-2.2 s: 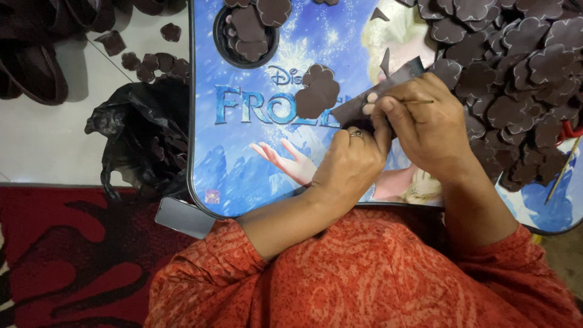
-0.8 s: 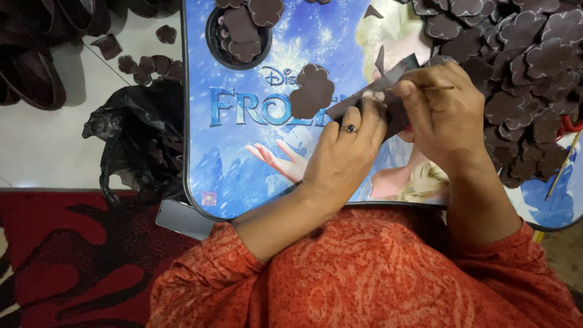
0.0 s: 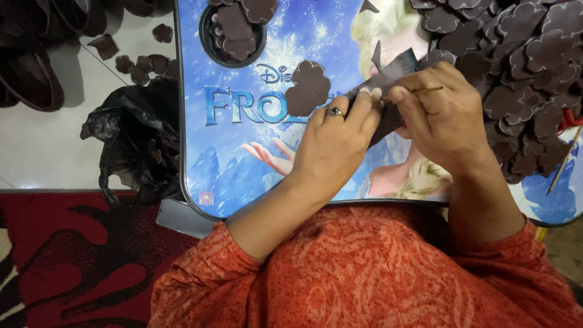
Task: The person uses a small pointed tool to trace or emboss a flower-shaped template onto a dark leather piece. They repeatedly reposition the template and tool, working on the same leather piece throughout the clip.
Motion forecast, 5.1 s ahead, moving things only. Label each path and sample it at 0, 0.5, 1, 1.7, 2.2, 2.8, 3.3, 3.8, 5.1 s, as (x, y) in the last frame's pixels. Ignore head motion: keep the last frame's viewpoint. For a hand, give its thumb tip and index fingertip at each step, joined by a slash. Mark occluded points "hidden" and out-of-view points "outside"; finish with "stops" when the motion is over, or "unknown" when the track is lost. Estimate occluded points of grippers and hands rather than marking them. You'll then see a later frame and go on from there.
thin yellow pointed tracing tool: (417, 92) (417, 98) (406, 103) (394, 111) (396, 109) (388, 112) (388, 112) (392, 113) (428, 79)
small pink flower template: (370, 97) (371, 101) (367, 103) (361, 104) (360, 104) (358, 103) (359, 104) (360, 104) (366, 96)
left hand: (361, 127)/(372, 96) (362, 113)/(372, 95) (356, 112)/(367, 98) (355, 112)/(363, 100) (351, 111)/(359, 101) (343, 107)/(349, 102) (343, 109)/(349, 104) (345, 110)/(351, 104) (360, 108)/(358, 92)
right hand: (393, 90)/(399, 96) (390, 97)/(397, 100) (382, 103)/(396, 107) (367, 113)/(375, 113) (371, 110)/(380, 113) (360, 110)/(367, 109) (361, 111)/(371, 110) (362, 112)/(371, 113) (401, 71)/(397, 81)

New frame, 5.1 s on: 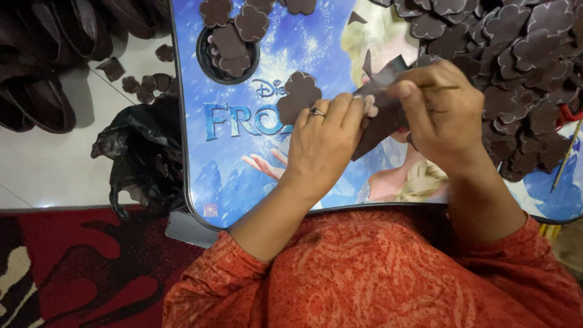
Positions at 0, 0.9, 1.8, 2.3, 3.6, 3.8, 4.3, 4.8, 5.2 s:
thin yellow pointed tracing tool: (426, 88) (435, 67) (405, 87) (387, 98) (435, 71) (431, 70) (400, 74) (396, 69) (393, 68)
small pink flower template: (367, 107) (347, 106) (341, 91) (350, 99) (401, 65) (388, 81) (367, 95) (364, 87) (365, 84)
dark brown leather flower cutout: (369, 106) (370, 101) (396, 54) hidden hidden hidden hidden hidden hidden
dark brown leather flower cutout: (291, 109) (291, 109) hidden hidden (360, 99) (361, 97) (363, 96) (361, 89) (362, 87)
left hand: (362, 118)/(360, 103) (352, 106)/(347, 98) (331, 90)/(330, 86) (343, 93)/(340, 84) (344, 102)/(338, 80) (354, 116)/(348, 85) (352, 113)/(351, 87) (346, 102)/(342, 83) (349, 95)/(345, 79)
right hand: (400, 82)/(397, 91) (433, 79)/(422, 74) (406, 56)/(421, 35) (362, 103)/(365, 86) (416, 71)/(408, 52) (407, 81)/(412, 56) (378, 88)/(376, 78) (375, 81)/(374, 64) (376, 78)/(374, 61)

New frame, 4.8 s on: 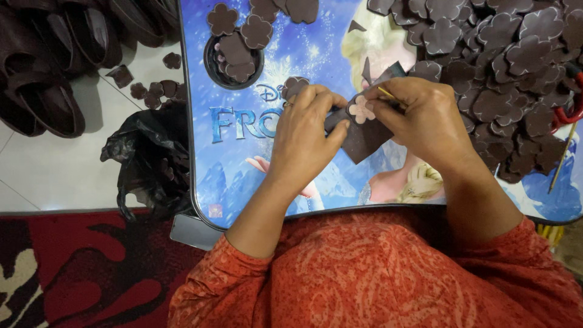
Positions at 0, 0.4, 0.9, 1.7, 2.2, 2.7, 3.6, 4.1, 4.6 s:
thin yellow pointed tracing tool: (389, 95) (387, 94) (415, 80) (398, 87) (399, 86) (435, 75) (383, 98) stops
small pink flower template: (362, 109) (362, 107) (365, 105) (364, 101) (367, 99) (364, 97) (360, 98) stops
dark brown leather flower cutout: (359, 109) (360, 107) (364, 105) (364, 101) (367, 100) (364, 97) hidden hidden hidden
left hand: (345, 122)/(341, 105) (348, 116)/(345, 102) (356, 115)/(347, 105) (358, 109)/(346, 99) (361, 108)/(349, 97) (377, 125)/(364, 97) (358, 135)/(361, 114) (357, 135)/(359, 121) (358, 136)/(359, 116)
right hand: (371, 104)/(369, 90) (372, 101)/(370, 87) (388, 87)/(386, 79) (380, 95)/(380, 81) (382, 94)/(381, 82) (448, 63)/(414, 68) (365, 98)/(370, 99) (365, 104)/(370, 105) (363, 98)/(367, 98)

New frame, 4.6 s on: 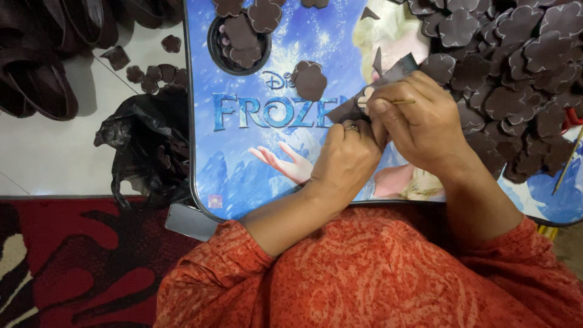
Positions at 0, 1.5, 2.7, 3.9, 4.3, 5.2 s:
thin yellow pointed tracing tool: (394, 102) (403, 97) (419, 88) (415, 103) (410, 106) (410, 112)
small pink flower template: (369, 99) (372, 100) (379, 97) (380, 103) (380, 102) (379, 108)
left hand: (365, 137)/(367, 116) (369, 135)/(373, 104) (371, 131)/(379, 94) (370, 120)/(380, 96) (367, 117)/(380, 97) (366, 115)/(378, 103)
right hand: (375, 99)/(380, 98) (384, 92)/(387, 95) (399, 84)/(406, 90) (397, 102)/(406, 103) (390, 106)/(400, 106) (389, 112)/(399, 114)

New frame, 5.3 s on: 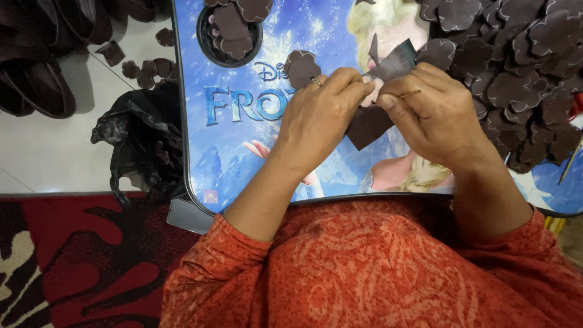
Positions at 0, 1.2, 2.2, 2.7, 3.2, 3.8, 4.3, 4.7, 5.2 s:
thin yellow pointed tracing tool: (401, 96) (460, 69) (423, 89) (406, 98) (422, 80) (427, 78) (429, 91) (406, 98) (399, 100)
small pink flower template: (370, 91) (369, 92) (365, 81) (375, 89) (395, 76) (401, 74) (383, 106) (373, 116) (370, 115)
dark brown leather flower cutout: hidden (369, 92) (402, 68) hidden hidden hidden hidden hidden hidden
dark brown leather flower cutout: (303, 73) (303, 73) (303, 73) (303, 73) (308, 84) (360, 101) (366, 115) stops
left hand: (357, 100)/(368, 86) (369, 111)/(365, 75) (354, 82)/(350, 71) (361, 91)/(360, 74) (312, 89)/(296, 55) (368, 109)/(360, 94) (362, 135)/(362, 102) (360, 132)/(360, 104) (350, 126)/(358, 103)
right hand: (379, 98)/(389, 101) (457, 72)/(438, 74) (415, 69)/(426, 53) (381, 100)/(386, 84) (402, 81)/(406, 71) (414, 75)/(410, 61) (397, 100)/(396, 88) (383, 112)/(380, 96) (379, 110)/(382, 93)

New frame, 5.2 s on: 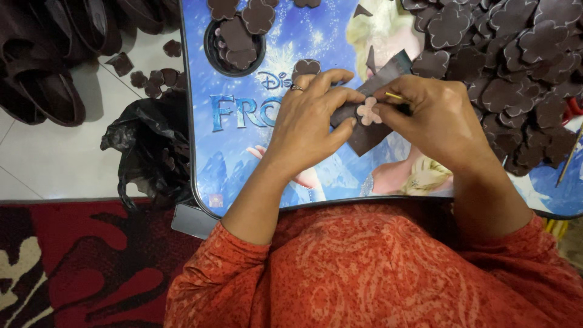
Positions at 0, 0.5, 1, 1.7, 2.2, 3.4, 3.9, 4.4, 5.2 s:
thin yellow pointed tracing tool: (397, 97) (431, 83) (406, 99) (407, 98) (406, 98) (418, 84) (390, 107) (391, 107) (399, 96)
left hand: (350, 122)/(358, 99) (366, 119)/(360, 107) (365, 116)/(359, 103) (364, 115)/(359, 102) (364, 115)/(364, 96) (355, 140)/(369, 103) (358, 142)/(362, 116) (360, 143)/(364, 118) (360, 142)/(363, 106)
right hand: (379, 107)/(381, 90) (400, 99)/(399, 86) (385, 115)/(389, 93) (388, 119)/(388, 95) (388, 118)/(388, 96) (421, 74)/(410, 83) (369, 106)/(373, 104) (369, 109)/(373, 107) (376, 94)/(379, 94)

